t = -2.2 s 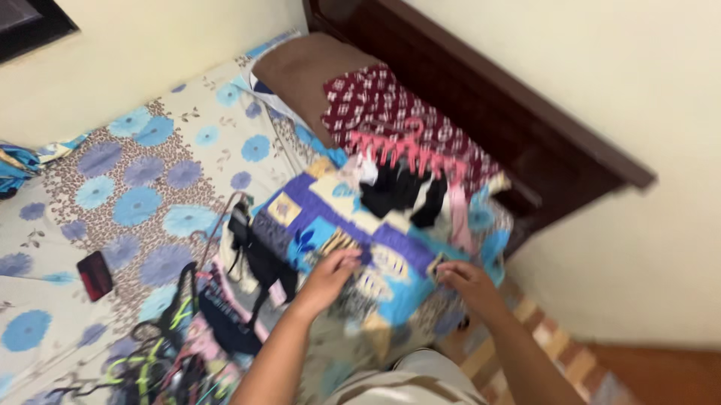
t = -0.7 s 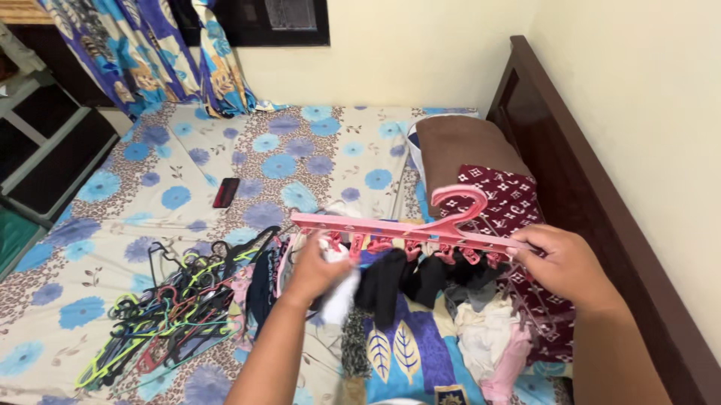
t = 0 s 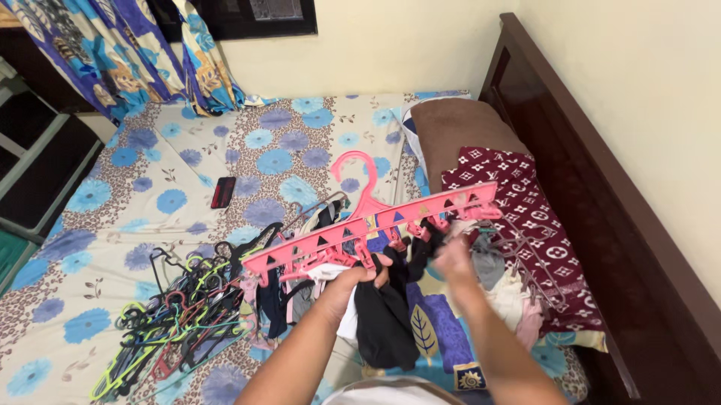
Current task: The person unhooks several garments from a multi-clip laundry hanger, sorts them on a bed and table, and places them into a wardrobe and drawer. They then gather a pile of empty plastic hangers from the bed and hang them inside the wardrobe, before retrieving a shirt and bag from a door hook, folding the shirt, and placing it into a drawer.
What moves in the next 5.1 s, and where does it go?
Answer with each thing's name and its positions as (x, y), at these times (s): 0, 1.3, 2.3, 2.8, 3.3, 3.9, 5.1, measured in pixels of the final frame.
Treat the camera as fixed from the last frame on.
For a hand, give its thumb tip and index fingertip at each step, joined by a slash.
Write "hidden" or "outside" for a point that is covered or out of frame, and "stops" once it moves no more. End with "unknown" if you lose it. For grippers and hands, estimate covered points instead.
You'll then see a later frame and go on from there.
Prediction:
bright pink clip hanger: (372, 225) (390, 241) (413, 230) (416, 235) (448, 222) (466, 217) (199, 259)
bunch of black and white socks: (381, 309) (379, 314) (376, 300) (372, 313) (376, 332) (341, 338) (274, 353)
left hand: (370, 272)/(387, 265) (393, 290)/(396, 291) (394, 285)/(400, 287) (389, 309)/(386, 307) (385, 336)/(379, 333) (352, 344)/(347, 337) (282, 343)/(283, 326)
right hand: (423, 254)/(432, 224) (427, 245)/(415, 244) (416, 240)/(404, 241) (418, 244)/(411, 246) (398, 254)/(383, 261) (436, 224)/(429, 238) (290, 322)/(290, 319)

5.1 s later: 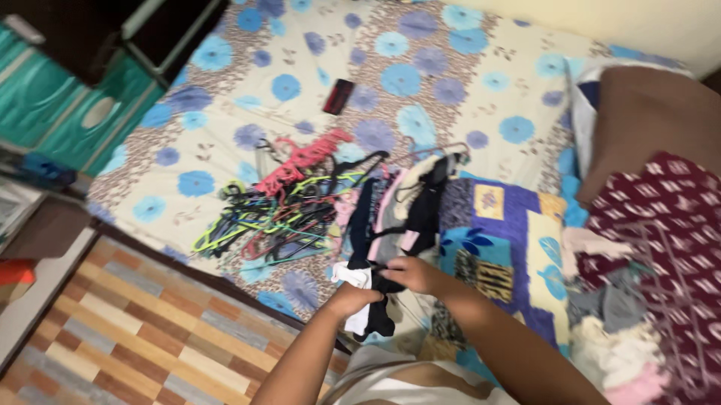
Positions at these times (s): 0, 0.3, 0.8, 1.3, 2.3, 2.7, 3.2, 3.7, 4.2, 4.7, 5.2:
bunch of black and white socks: (366, 298) (471, 296) (530, 317) (520, 339) stops
mauve clip hanger: (665, 298) (667, 295) (671, 291) (679, 288) (531, 222) (539, 218) (576, 264) (582, 260) (620, 254) (663, 253) (648, 273)
bunch of pale pink, cream and grey underwear: (611, 321) (611, 321) (611, 321) (628, 338) (572, 337) (565, 324) (553, 332) (550, 312) (563, 325) (584, 323) (533, 316)
left hand: (382, 297)/(384, 278) (484, 304)/(486, 283) (543, 303)/(509, 274) (514, 279)/(494, 250) (668, 347)/(656, 339) (628, 330)/(627, 321) (624, 379)/(606, 352) (593, 374)/(611, 346) (605, 392)/(600, 372) (646, 369)/(649, 319) (576, 347)/(582, 315)
right hand: (389, 275)/(386, 269) (532, 292)/(524, 288) (681, 359)/(709, 360) outside outside (651, 317)/(635, 300) (652, 318)/(643, 298) (646, 309)/(619, 293) (711, 329)/(685, 312) outside outside

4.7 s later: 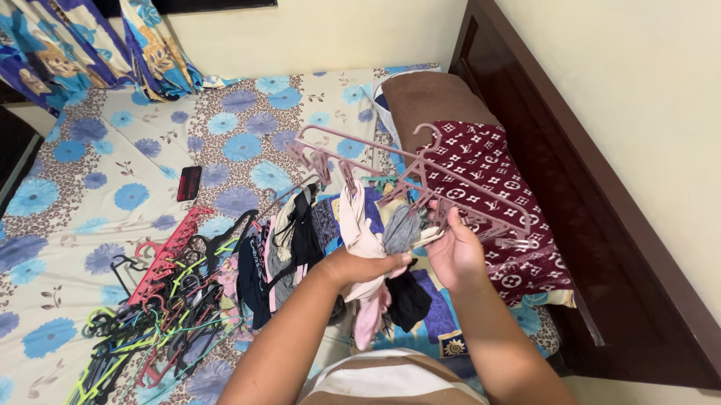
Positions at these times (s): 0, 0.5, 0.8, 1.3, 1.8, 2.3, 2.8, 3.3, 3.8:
mauve clip hanger: (412, 183) (413, 200) (407, 211) (458, 192) (496, 226) (501, 206) (511, 180) (581, 194) (448, 196)
bunch of pale pink, cream and grey underwear: (372, 253) (356, 270) (371, 275) (379, 256) (385, 274) (383, 279) (388, 268) (389, 267) (389, 280)
left hand: (408, 260)/(406, 228) (386, 275)/(387, 251) (399, 277)/(405, 254) (385, 282)/(381, 270) (393, 290)/(395, 283) (392, 294)/(395, 288) (399, 279)/(403, 270) (407, 251)/(398, 238) (341, 257)/(352, 251)
right hand: (456, 208)/(435, 203) (465, 210)/(446, 211) (414, 229)/(399, 219) (489, 202)/(462, 191) (463, 193)/(442, 205) (486, 202)/(479, 214) (521, 202)/(500, 177) (546, 196)/(523, 193) (384, 256)/(378, 246)

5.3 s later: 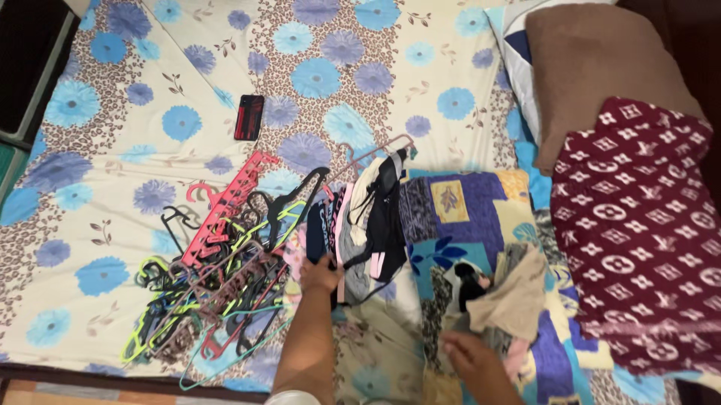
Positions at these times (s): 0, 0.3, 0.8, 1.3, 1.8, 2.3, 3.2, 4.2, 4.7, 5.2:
mauve clip hanger: (363, 163) (365, 164) (363, 196) (417, 226) (388, 275) (360, 269) (428, 211) (385, 247) (400, 233) (457, 242)
bunch of navy, black and cream underwear: (358, 231) (364, 224) (378, 239) (471, 323) (470, 329) (425, 360) (443, 341) (440, 357) (428, 373) (447, 367)
pink clothespin: hidden hidden hidden hidden outside outside (340, 327) (368, 309) (435, 284) (461, 350)
left hand: (342, 268)/(330, 255) (367, 271)/(354, 264) (369, 253)/(372, 246) outside outside/(432, 366) (300, 374)/(402, 344) (393, 404)/(388, 313) (473, 370)/(465, 330) (467, 385)/(473, 353) outside
right hand: (448, 348)/(445, 336) (435, 352)/(430, 344) (465, 317)/(454, 313) (491, 282)/(457, 285) (515, 285)/(490, 257) (522, 357)/(520, 334) (589, 281)/(554, 274) (516, 373)/(507, 344) (511, 341)/(463, 337) (569, 343)/(526, 316)

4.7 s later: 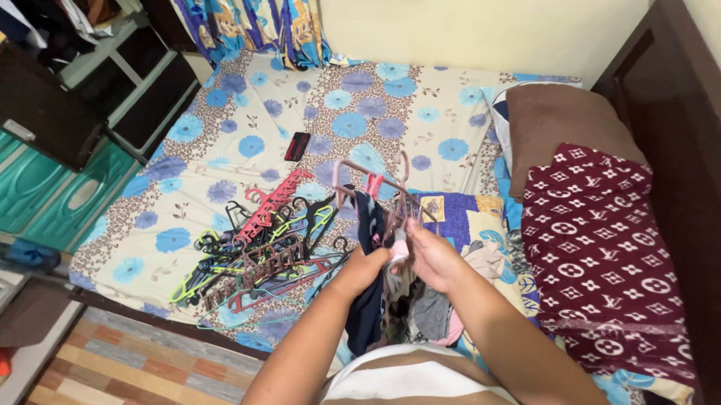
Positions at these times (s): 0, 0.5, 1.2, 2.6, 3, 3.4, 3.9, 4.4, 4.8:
mauve clip hanger: (377, 197) (412, 206) (424, 215) (409, 243) (413, 250) (401, 213) (389, 214) (401, 145) (356, 186)
bunch of navy, black and cream underwear: (377, 276) (389, 272) (404, 283) (382, 287) (388, 288) (377, 271) (370, 272) (384, 268) (400, 276)
pink clothespin: (374, 186) (383, 222) (405, 233) (437, 213) (421, 227) (374, 191) (373, 188) (414, 111) (352, 151)
left hand: (388, 252)/(397, 240) (399, 270)/(403, 282) (396, 290)/(404, 292) (380, 255)/(396, 248) (384, 263)/(399, 256) (338, 234)/(356, 227) (326, 232)/(344, 226) (377, 277)/(360, 267) (402, 224)/(408, 231)
right hand: (413, 222)/(390, 226) (435, 210)/(419, 202) (442, 215)/(405, 219) (450, 206)/(441, 206) (423, 228)/(420, 220) (462, 234)/(475, 224) (438, 238)/(447, 215) (456, 201)/(442, 201) (424, 228)/(421, 217)

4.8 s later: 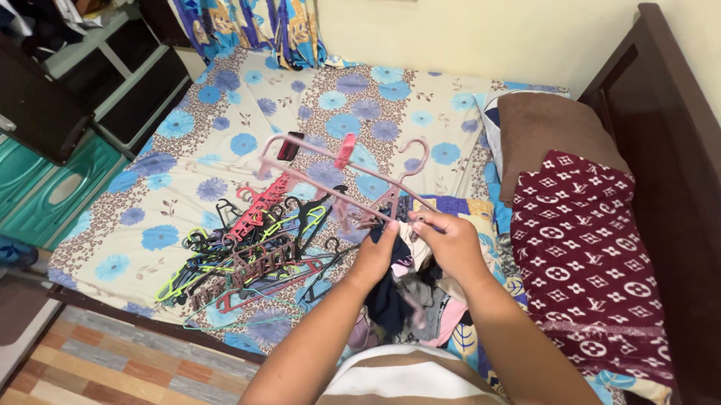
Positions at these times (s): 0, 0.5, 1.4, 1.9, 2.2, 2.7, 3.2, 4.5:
mauve clip hanger: (349, 186) (352, 189) (381, 167) (347, 159) (401, 201) (388, 198) (366, 220) (417, 173)
bunch of navy, black and cream underwear: (392, 276) (391, 277) (378, 274) (401, 278) (400, 275) (389, 270) (408, 278) (339, 306)
pink clothespin: (346, 151) (338, 157) (343, 114) (322, 98) (355, 152) (349, 149) (296, 200) (364, 133)
left hand: (394, 224)/(400, 231) (397, 231)/(405, 232) (387, 261)/(380, 252) (431, 266)/(429, 243) (423, 259)/(421, 237) (425, 263)/(410, 251) (424, 286)/(420, 266) (350, 300)/(354, 277)
right hand: (417, 227)/(413, 216) (432, 221)/(426, 215) (463, 212)/(456, 222) (449, 204)/(441, 215) (421, 256)/(417, 225) (413, 239)/(417, 225) (441, 230)/(432, 220) (443, 190)/(450, 176)

